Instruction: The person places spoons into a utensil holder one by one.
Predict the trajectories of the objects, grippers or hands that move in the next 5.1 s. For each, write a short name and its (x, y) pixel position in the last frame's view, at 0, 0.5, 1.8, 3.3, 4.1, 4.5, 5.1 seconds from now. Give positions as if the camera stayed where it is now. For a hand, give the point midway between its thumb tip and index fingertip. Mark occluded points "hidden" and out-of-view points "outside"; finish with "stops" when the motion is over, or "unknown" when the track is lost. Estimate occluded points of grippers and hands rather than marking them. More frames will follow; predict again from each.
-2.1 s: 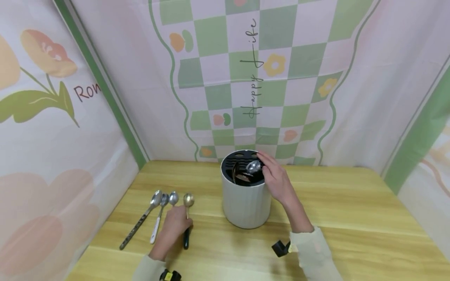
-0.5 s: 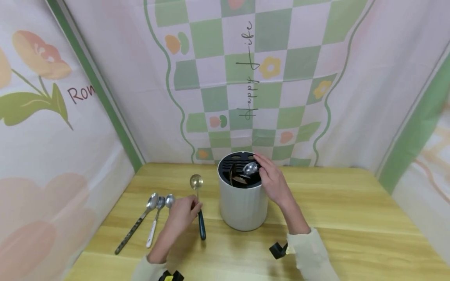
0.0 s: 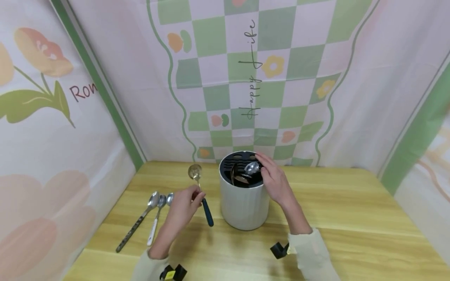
gold spoon with dark teal handle: (202, 195) (203, 182) (217, 154) (227, 166) hidden hidden hidden
left hand: (213, 195) (216, 183) (229, 154) (241, 167) (231, 172) (218, 179) (195, 195)

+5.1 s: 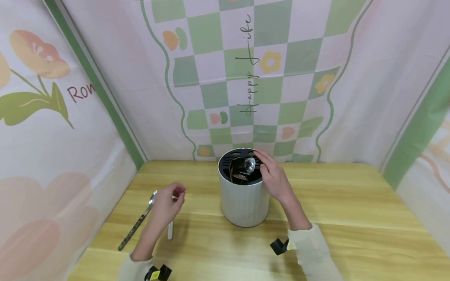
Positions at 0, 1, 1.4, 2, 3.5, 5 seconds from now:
silver spoon with white handle: (170, 227) (170, 227) (171, 214) (175, 213) (184, 199) (207, 172)
left hand: (194, 193) (182, 217) (182, 219) (184, 221) (193, 207) (218, 180)

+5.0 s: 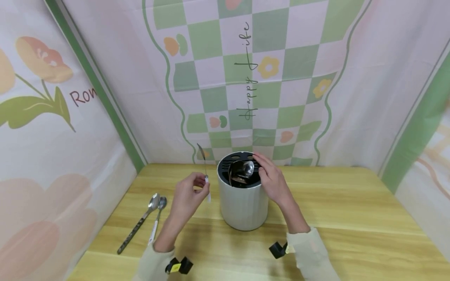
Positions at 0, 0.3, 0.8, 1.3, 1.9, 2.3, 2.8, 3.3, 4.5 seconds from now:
silver spoon with white handle: (206, 175) (209, 168) (215, 156) (223, 157) (224, 159) (226, 164) (226, 167) stops
left hand: (217, 182) (220, 175) (227, 163) (234, 165) (236, 169) (236, 169) (234, 168) (223, 173) (189, 204)

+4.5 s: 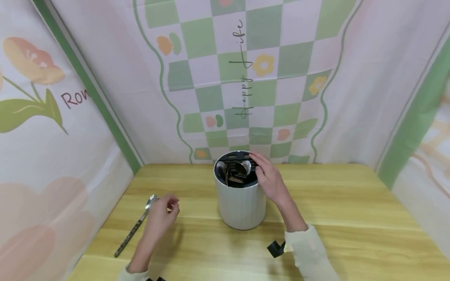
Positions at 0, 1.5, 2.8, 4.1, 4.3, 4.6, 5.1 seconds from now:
silver spoon with white riveted handle: hidden (156, 221) (165, 214) (184, 193) (187, 188) (191, 180) (200, 164)
left hand: (186, 204) (162, 231) (174, 220) (195, 200) (199, 196) (204, 187) (214, 172)

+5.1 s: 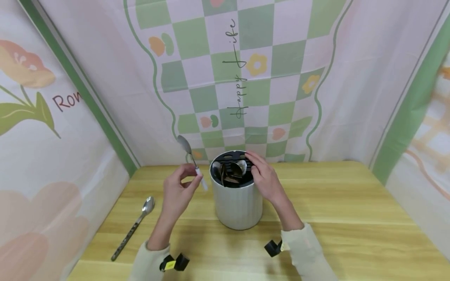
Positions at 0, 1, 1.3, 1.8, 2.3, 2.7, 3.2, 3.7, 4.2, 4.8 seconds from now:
silver spoon with white riveted handle: (195, 165) (212, 158) (215, 161) (219, 163) stops
left hand: (210, 172) (226, 163) (227, 165) (225, 169) (217, 175) (206, 184) (196, 199) (183, 212) (159, 220) (145, 228)

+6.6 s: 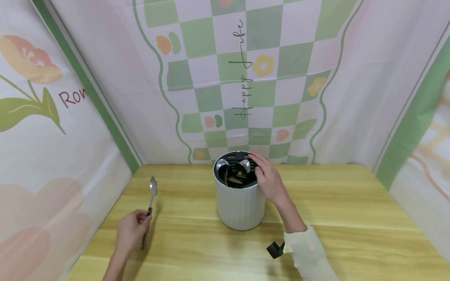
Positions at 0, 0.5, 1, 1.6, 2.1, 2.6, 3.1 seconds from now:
long spoon with dark patterned handle: (149, 213) (161, 207) (180, 196) (195, 190) (207, 184) (213, 169) (218, 155)
left hand: (159, 218) (170, 210) (184, 203) (196, 197) (205, 191) (213, 178) (220, 165)

